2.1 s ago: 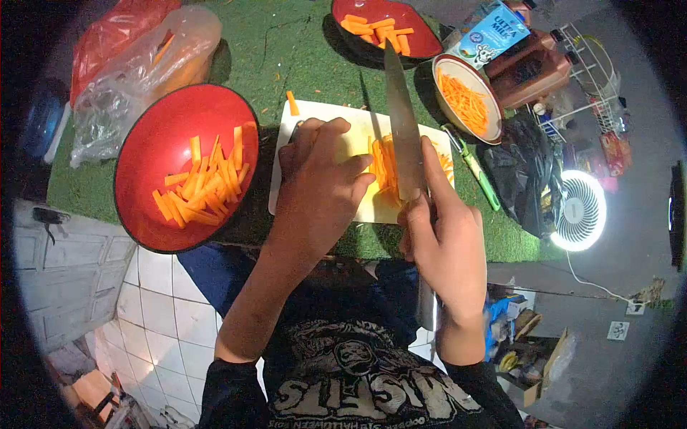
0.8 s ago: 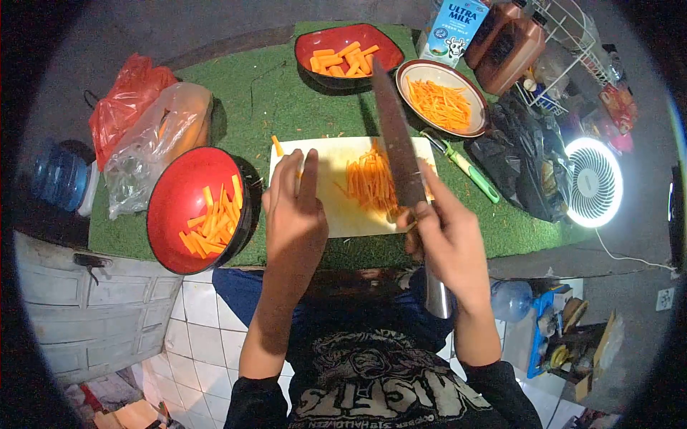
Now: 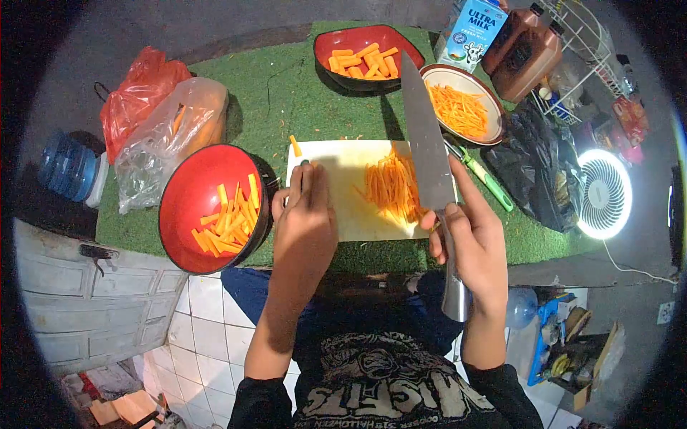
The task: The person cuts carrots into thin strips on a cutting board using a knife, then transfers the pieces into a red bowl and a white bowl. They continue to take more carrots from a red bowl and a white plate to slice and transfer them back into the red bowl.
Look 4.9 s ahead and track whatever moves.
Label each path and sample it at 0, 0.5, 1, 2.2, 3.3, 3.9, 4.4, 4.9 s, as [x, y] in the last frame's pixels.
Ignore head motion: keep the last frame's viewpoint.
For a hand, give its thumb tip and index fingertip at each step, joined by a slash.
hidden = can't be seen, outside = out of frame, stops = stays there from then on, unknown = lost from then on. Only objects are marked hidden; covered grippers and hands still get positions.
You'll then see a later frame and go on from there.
large steel kitchen knife: [436, 188] [383, 209] [357, 207] [354, 203] [353, 205] [342, 170] [387, 193] [400, 201]
pile of thin carrot strips: [397, 187] [414, 183] [374, 180] stops
left hand: [321, 208]/[322, 169] [325, 207]/[328, 181] [342, 202]/[334, 180] [342, 205]/[334, 181] [340, 201]/[333, 181] [336, 202]/[334, 183] [349, 199]/[346, 178] [365, 200]/[384, 171]
right hand: [450, 210]/[448, 163] [392, 228]/[389, 174] [367, 233]/[363, 177] [366, 228]/[359, 170] [363, 222]/[354, 166] [351, 216]/[352, 164] [385, 218]/[394, 169] [397, 250]/[390, 208]

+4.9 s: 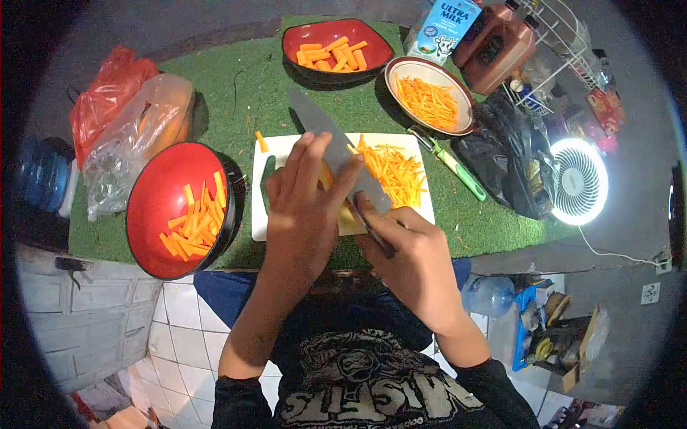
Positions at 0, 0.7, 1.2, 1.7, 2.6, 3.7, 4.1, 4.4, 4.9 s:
large steel kitchen knife: [370, 193] [399, 188] [418, 198] [354, 219] [318, 193] [319, 201] [321, 190] [313, 196] [314, 195]
carrot stick: [261, 142] hidden hidden [311, 198] [305, 190] [301, 187] stops
left hand: [334, 193]/[353, 163] [295, 162]/[282, 119] [322, 198]/[314, 165] [303, 200]/[304, 177] [304, 205]/[303, 190] stops
right hand: [369, 244]/[360, 201] [405, 211]/[405, 171] [426, 225]/[427, 179] [367, 248]/[361, 186] [330, 218]/[320, 165] [332, 224]/[322, 173] [326, 203]/[321, 157] [323, 210]/[314, 161] [325, 217]/[315, 166]

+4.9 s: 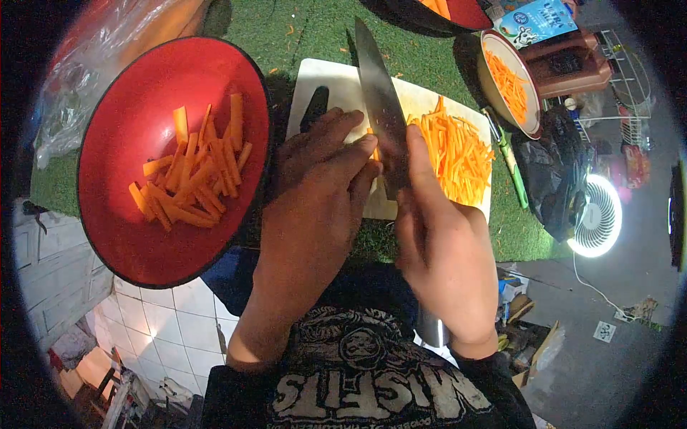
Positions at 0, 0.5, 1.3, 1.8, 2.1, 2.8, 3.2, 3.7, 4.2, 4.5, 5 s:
large steel kitchen knife: [395, 166] [398, 162] [382, 135] [453, 169] [449, 190] [430, 187] [461, 183] [457, 163] [362, 22] [356, 27] [379, 31]
white plastic cutting board: [391, 144] [391, 144] [391, 144] [391, 144] [391, 144] [391, 144] [391, 144] [391, 144] [391, 144] [394, 146] [413, 169]
pile of thin carrot strips: [453, 152] [453, 152] [453, 152] [453, 152] [453, 152] [453, 152] [453, 152] [461, 155] [454, 165] [454, 165] [471, 178]
left hand: [367, 172]/[364, 146] [367, 172]/[364, 149] [362, 173]/[361, 149] [385, 171]/[398, 136] [387, 186]/[436, 142] [404, 183]/[440, 157] [370, 194]/[406, 131] [344, 203]/[363, 153] [319, 177]/[315, 123] [327, 137]/[308, 90] [335, 217]/[301, 136]
right hand: [402, 201]/[410, 126] [406, 190]/[411, 121] [389, 168]/[394, 104] [449, 223]/[467, 160] [429, 245]/[439, 199] [418, 244]/[420, 211] [453, 236]/[467, 183] [457, 234]/[468, 165] [387, 40]/[358, 7] [385, 39]/[359, 13] [547, 182]/[545, 159]

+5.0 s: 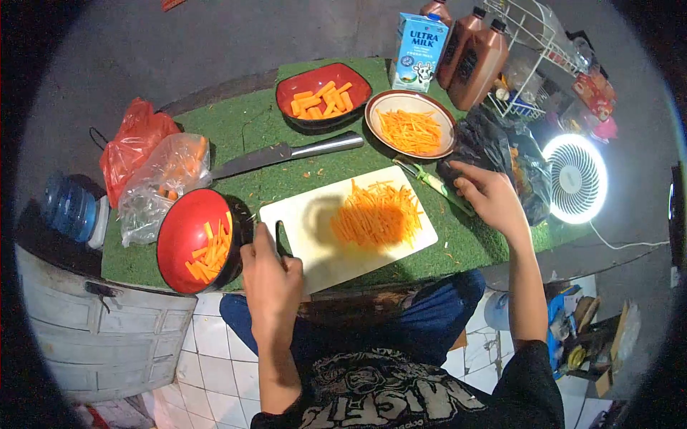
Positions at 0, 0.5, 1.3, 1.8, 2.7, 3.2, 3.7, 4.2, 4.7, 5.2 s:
white plastic cutting board: [350, 226] [352, 237] [367, 143] [368, 134] [336, 166] [351, 241] [368, 227] [368, 223] [362, 221] [351, 217]
pile of thin carrot strips: [376, 214] [382, 219] [432, 124] [431, 120] [410, 135] [407, 132] [404, 132] [408, 130] [414, 128] [414, 128]
left hand: [284, 262]/[258, 225] [288, 256]/[271, 242] [320, 133]/[296, 123] [324, 123]/[303, 116] [270, 172]/[259, 159] [280, 243]/[261, 221] [294, 225]/[284, 205] [291, 229]/[289, 194] [288, 222]/[288, 187] [289, 230]/[283, 204]
right hand: [460, 182]/[455, 165] [444, 186]/[439, 173] [355, 128]/[376, 72] [371, 107]/[367, 98] [393, 108]/[387, 98] [401, 121]/[387, 95] [414, 140]/[401, 113] [421, 116]/[410, 102] [414, 101]/[409, 93] [330, 154]/[320, 144]

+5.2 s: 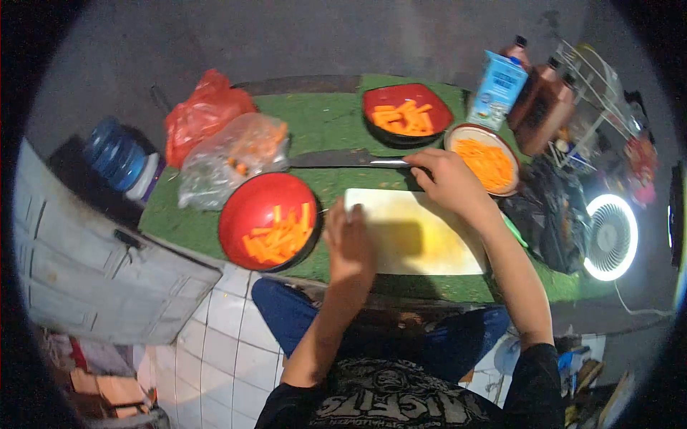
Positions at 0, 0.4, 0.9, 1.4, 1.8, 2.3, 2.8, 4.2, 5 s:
large steel kitchen knife: [370, 161] [364, 159] [365, 159] [450, 178] [510, 218] [513, 242] [506, 247] [469, 252] [452, 237]
handful of carrot sticks: hidden [276, 223] [278, 224] [270, 215] [382, 207] [382, 210] [390, 211] [381, 203] [381, 203]
left hand: [357, 232]/[359, 207] [283, 234]/[280, 205] [267, 229]/[279, 216] [259, 223]/[266, 208] [371, 211]/[377, 203] [373, 204]/[383, 197] [381, 203]/[383, 206] [431, 242]/[424, 227] [437, 247]/[432, 227]
right hand: [414, 171]/[406, 160] [380, 171]/[376, 153] [382, 171]/[381, 159] [472, 207]/[471, 196] [522, 243]/[515, 232] [522, 269]/[514, 258] [512, 268]/[505, 262] [473, 269]/[478, 226] [460, 270]/[456, 224]

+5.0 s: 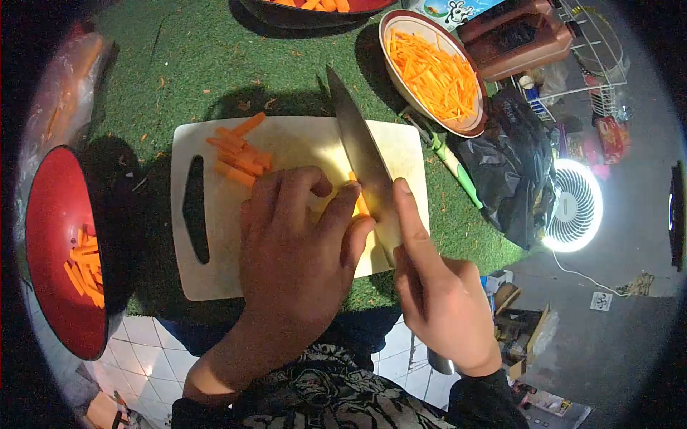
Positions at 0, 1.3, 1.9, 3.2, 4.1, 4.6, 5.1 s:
large steel kitchen knife: [389, 220] [381, 190] [379, 204] [378, 207] [381, 238] [407, 226] [395, 245]
left hand: [356, 229]/[345, 191] [350, 231]/[344, 193] [352, 233]/[348, 189] [347, 230]/[345, 192] [341, 224]/[342, 199] [336, 219]/[343, 196] [343, 243]/[375, 203]
right hand: [401, 273]/[398, 193] [387, 226]/[390, 138] [395, 259]/[390, 170] [390, 253]/[387, 169] [395, 289]/[399, 207] [409, 260]/[431, 177] [389, 298]/[384, 251]

